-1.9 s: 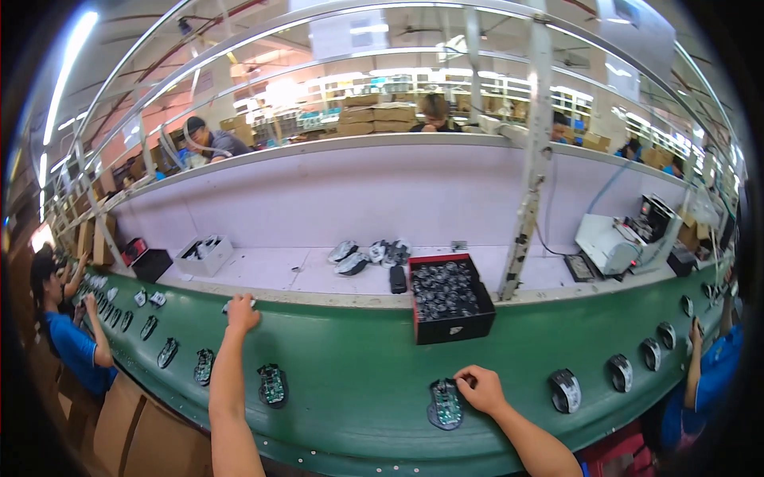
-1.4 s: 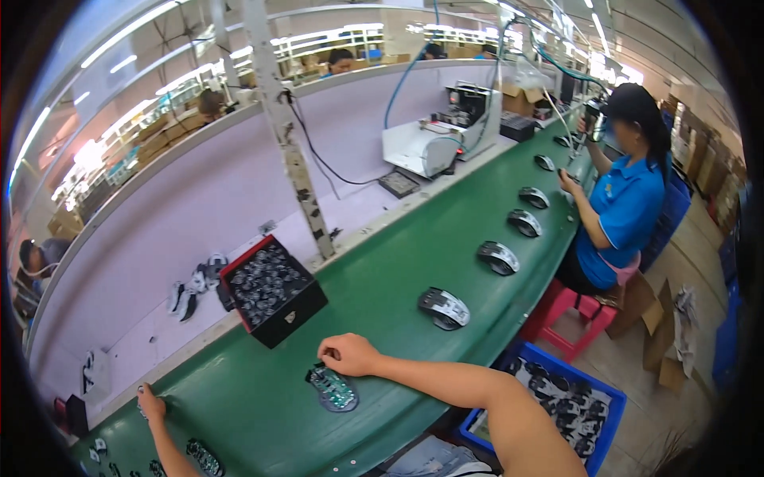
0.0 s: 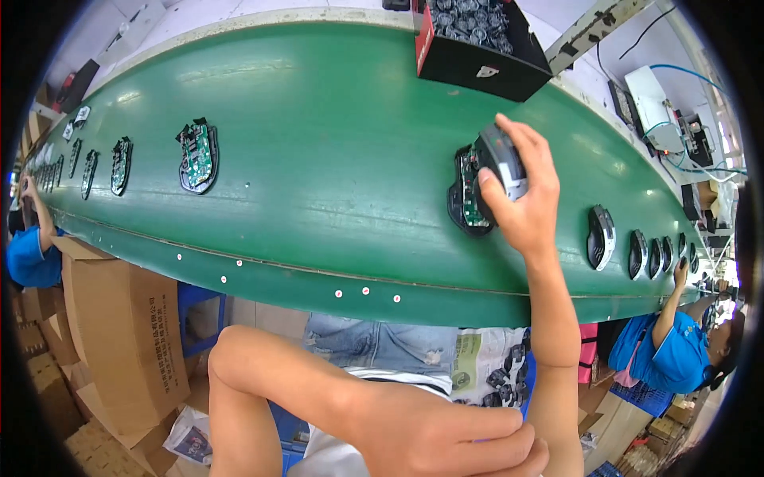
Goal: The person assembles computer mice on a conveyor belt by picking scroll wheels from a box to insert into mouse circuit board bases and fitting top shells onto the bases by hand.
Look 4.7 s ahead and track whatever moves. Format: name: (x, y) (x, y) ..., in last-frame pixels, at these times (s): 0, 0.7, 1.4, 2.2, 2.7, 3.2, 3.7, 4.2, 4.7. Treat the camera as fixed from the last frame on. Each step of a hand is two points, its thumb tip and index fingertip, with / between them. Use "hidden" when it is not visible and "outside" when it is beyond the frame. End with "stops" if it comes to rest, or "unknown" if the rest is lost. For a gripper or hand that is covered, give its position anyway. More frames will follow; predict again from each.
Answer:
black and silver mouse top shell: (504, 161) (476, 183) (486, 200) (497, 191) (561, 219) stops
mouse base with green circuit board: (470, 191) (478, 195) (484, 214) (481, 199) hidden hidden hidden hidden hidden
black and silver mouse top shell: hidden hidden hidden hidden hidden hidden hidden (517, 390) (447, 387)
left hand: outside/(512, 460) (422, 160)/(428, 144) (431, 167)/(436, 151) (421, 180)/(433, 160) (413, 179)/(428, 161) (408, 177)/(427, 159) (408, 167)/(427, 149) (432, 188)/(450, 166) (355, 189)/(365, 160)
right hand: (488, 176)/(502, 122) (474, 198)/(494, 154) (502, 173)/(498, 154) (500, 169)/(502, 151) (534, 376)/(508, 372) (445, 378)/(456, 387) (438, 397)/(456, 398) (543, 397)/(531, 364) (497, 376)/(424, 336)

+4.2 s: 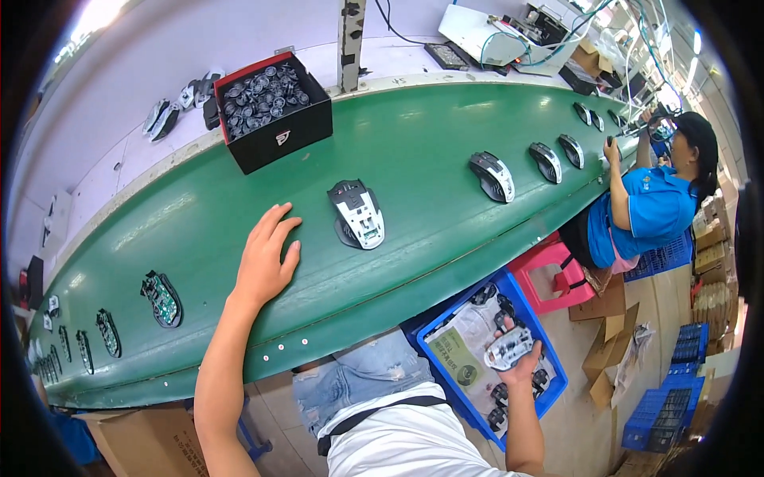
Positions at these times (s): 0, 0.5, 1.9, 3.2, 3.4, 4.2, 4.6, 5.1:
black and silver mouse top shell: (509, 348) (391, 387) (354, 300) (353, 310) stops
mouse base with green circuit board: (161, 299) (161, 299) (161, 299) (161, 299) (161, 299) (161, 299) (194, 296) (193, 289)
small black scroll wheel: hidden hidden (206, 172) (164, 281) (167, 279) (172, 281) (179, 284) (180, 280)
left hand: (293, 247)/(295, 223) (237, 281)/(232, 259) (195, 170)/(217, 165) (168, 287)/(161, 275) (170, 288)/(162, 273) (163, 278)/(163, 272) (184, 275)/(174, 276) (186, 280)/(170, 272)
right hand: (536, 338)/(506, 320) (421, 356)/(350, 357) (352, 309)/(331, 268) (355, 317)/(330, 275) (355, 317)/(330, 275) (354, 314)/(332, 273) (358, 317)/(336, 274) (356, 316)/(335, 267)

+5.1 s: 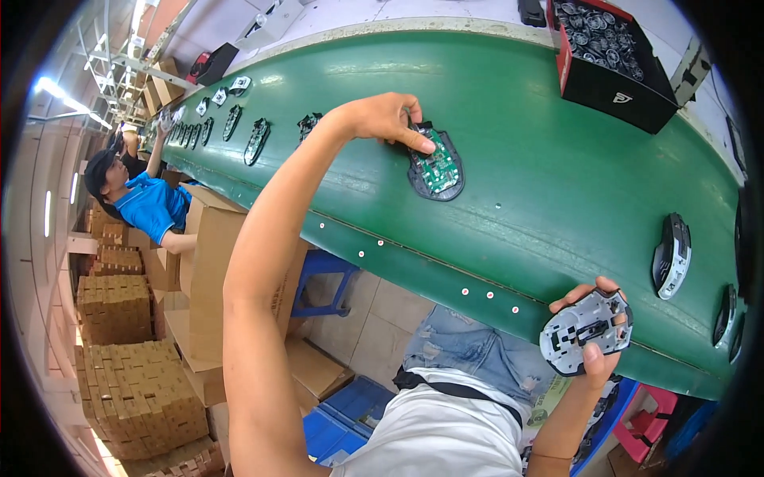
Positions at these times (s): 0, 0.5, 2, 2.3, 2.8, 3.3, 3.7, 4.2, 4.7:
mouse base with green circuit board: (434, 163) (436, 171) (453, 196) (461, 204) (474, 207) (512, 226) (512, 229) (515, 231) (521, 237)
small black scroll wheel: (420, 142) (420, 146) (436, 166) (442, 177) (456, 181) (517, 201) (520, 201) (525, 200) (530, 205)
left hand: (431, 149)/(411, 126) (431, 139)/(416, 135) (442, 145)/(425, 148) (458, 164)/(444, 150) (447, 207)/(449, 164) (518, 216)/(529, 188) (522, 214)/(527, 188) (531, 216)/(537, 189) (534, 216)/(538, 195)
right hand: (588, 348)/(597, 273) (586, 349)/(597, 276) (585, 350)/(596, 275) (584, 351)/(594, 277) (579, 354)/(586, 285) (585, 353)/(592, 285) (589, 351)/(599, 283) stops

